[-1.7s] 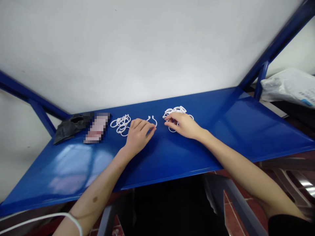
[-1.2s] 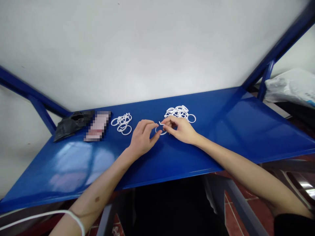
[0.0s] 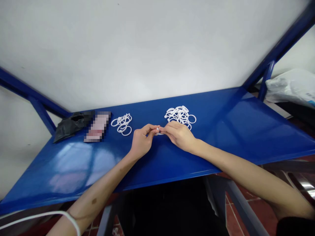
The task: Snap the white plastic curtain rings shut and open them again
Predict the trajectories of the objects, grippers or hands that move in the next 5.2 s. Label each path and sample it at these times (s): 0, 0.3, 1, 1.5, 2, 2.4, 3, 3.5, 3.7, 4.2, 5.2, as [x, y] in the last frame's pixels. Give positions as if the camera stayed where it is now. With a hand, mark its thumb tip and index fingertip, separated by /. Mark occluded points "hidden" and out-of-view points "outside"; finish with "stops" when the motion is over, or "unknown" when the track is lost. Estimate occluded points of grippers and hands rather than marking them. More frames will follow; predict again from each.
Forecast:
white plastic curtain ring: [160, 132] [162, 129] [181, 112] hidden hidden hidden hidden hidden hidden hidden hidden
white plastic curtain ring: hidden hidden hidden hidden hidden hidden hidden [157, 127] [161, 127] [164, 128] [165, 125]
left hand: [157, 128]/[159, 129] [159, 128]/[160, 126] [129, 121]/[129, 120] [129, 115]/[127, 114] [145, 127]/[144, 126] [140, 118]/[137, 121] [153, 128]/[155, 125] [161, 134]/[161, 135] [165, 137]/[167, 138] [158, 126]/[159, 127] [155, 125]/[155, 120]
right hand: [162, 131]/[160, 132] [163, 127]/[161, 127] [179, 111]/[179, 113] [177, 113]/[176, 114] [172, 117]/[170, 118] [170, 120]/[169, 120] [169, 121]/[168, 122] [161, 127]/[163, 131] [163, 125]/[164, 128] [164, 125]/[162, 123] [166, 122]/[163, 121]

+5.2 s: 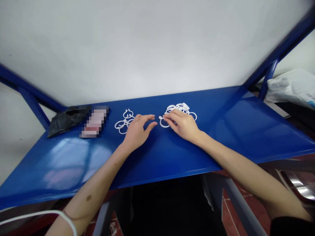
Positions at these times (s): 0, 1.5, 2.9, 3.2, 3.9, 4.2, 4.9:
white plastic curtain ring: hidden hidden [136, 116] [139, 117] [143, 118] [145, 117] [156, 119]
white plastic curtain ring: hidden hidden [134, 124] [136, 125] [139, 126] [142, 126] [154, 123]
left hand: [154, 122]/[154, 117] [131, 121]/[133, 119] [132, 113]/[132, 115] [135, 114]/[135, 116] [138, 116]/[138, 117] [141, 116]/[141, 116] [152, 119]/[149, 119]
right hand: [166, 119]/[163, 118] [168, 122]/[173, 104] [167, 120]/[171, 106] [166, 123]/[170, 104] [166, 101]/[167, 104] [172, 98]/[174, 103] [155, 127]/[159, 125]

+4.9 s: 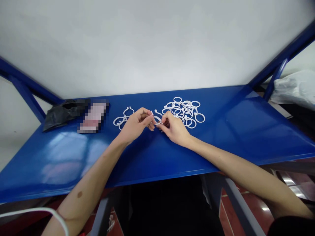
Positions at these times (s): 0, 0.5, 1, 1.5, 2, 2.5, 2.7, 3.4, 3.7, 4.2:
white plastic curtain ring: [158, 117] [158, 118] [157, 119] [155, 121] [157, 121] [159, 121] [158, 123] [160, 122] [185, 108] hidden
white plastic curtain ring: [157, 121] [150, 118] [149, 119] [146, 118] [143, 118] [139, 117] [139, 117] [139, 117] [139, 117] [149, 120]
left hand: [154, 116]/[151, 116] [150, 114]/[149, 116] [147, 115]/[148, 116] [148, 111]/[151, 116] [156, 118]/[156, 116] [156, 119]/[157, 117] [156, 121]/[158, 122] [156, 121]/[157, 120] [135, 117]/[138, 113] [146, 116]/[145, 119]
right hand: [157, 125]/[161, 123] [161, 122]/[161, 121] [160, 124]/[160, 123] [160, 127]/[158, 127] [166, 122]/[158, 122] [163, 122]/[160, 119] [162, 124]/[159, 124] [164, 121]/[160, 121] [180, 106]/[178, 105] [165, 120]/[163, 116]

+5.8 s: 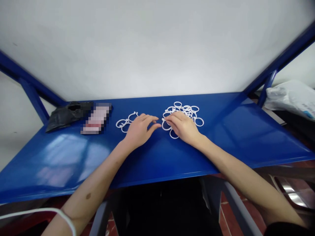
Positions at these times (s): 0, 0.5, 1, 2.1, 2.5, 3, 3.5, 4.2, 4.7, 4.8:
white plastic curtain ring: [133, 117] [138, 121] [159, 125] [162, 127] [187, 111] hidden hidden hidden hidden hidden
white plastic curtain ring: [127, 128] [127, 128] [127, 128] [127, 128] [127, 128] [128, 126] [130, 125] [155, 127] [163, 123] [164, 122]
white plastic curtain ring: [121, 123] [121, 123] [121, 123] [121, 123] hidden hidden hidden hidden [145, 121] [145, 121]
left hand: [157, 123]/[157, 120] [137, 118]/[137, 118] [156, 121]/[157, 119] [160, 127]/[160, 128] [124, 123]/[131, 118] [128, 119]/[131, 117] [130, 120]/[133, 117] [154, 122]/[159, 118] [146, 120]/[149, 116] [147, 122]/[148, 119]
right hand: [169, 121]/[166, 120] [179, 111]/[178, 108] [163, 128]/[162, 123] [166, 127]/[162, 127] [183, 110]/[181, 109] [183, 114]/[183, 115] [177, 114]/[176, 115] [161, 129]/[163, 124] [168, 122]/[166, 116] [169, 121]/[166, 115]

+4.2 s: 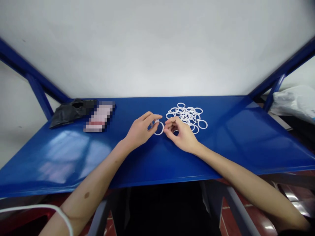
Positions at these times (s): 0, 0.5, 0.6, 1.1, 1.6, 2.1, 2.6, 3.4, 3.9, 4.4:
white plastic curtain ring: [158, 128] [166, 124] [167, 123] [162, 129] [164, 130] [196, 110] hidden hidden hidden hidden
white plastic curtain ring: hidden [147, 121] [147, 122] [142, 121] [142, 121] [144, 122] [155, 125] [164, 131] [166, 132] [194, 112]
left hand: [157, 123]/[162, 119] [149, 121]/[152, 117] [149, 122]/[151, 119] [161, 124]/[162, 117] [161, 125]/[166, 120] [142, 121]/[146, 119] [151, 122]/[148, 125] [162, 129]/[160, 134] [162, 129]/[160, 134] [153, 123]/[151, 117]
right hand: [164, 130]/[166, 125] [171, 123]/[169, 117] [172, 122]/[169, 116] [166, 128]/[166, 127] [167, 130]/[165, 133] [197, 110]/[195, 108] [183, 113]/[183, 111] [169, 130]/[169, 134] [170, 131]/[167, 135] [189, 111]/[187, 111]

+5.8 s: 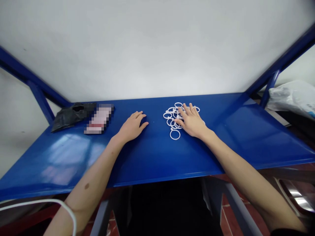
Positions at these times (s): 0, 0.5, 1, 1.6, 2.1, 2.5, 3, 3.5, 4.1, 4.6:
white plastic curtain ring: [175, 134] [175, 134] [175, 134] [175, 134] [175, 134] [175, 134] [175, 134] [175, 135] [153, 120] [157, 121]
right hand: [174, 120]/[178, 107] [172, 123]/[175, 106] [174, 119]/[177, 103] [174, 118]/[176, 104] [174, 117]/[177, 107] [174, 117]/[176, 108] [175, 120]/[179, 107] [174, 119]/[178, 106] [172, 129]/[175, 125] [171, 125]/[171, 126]

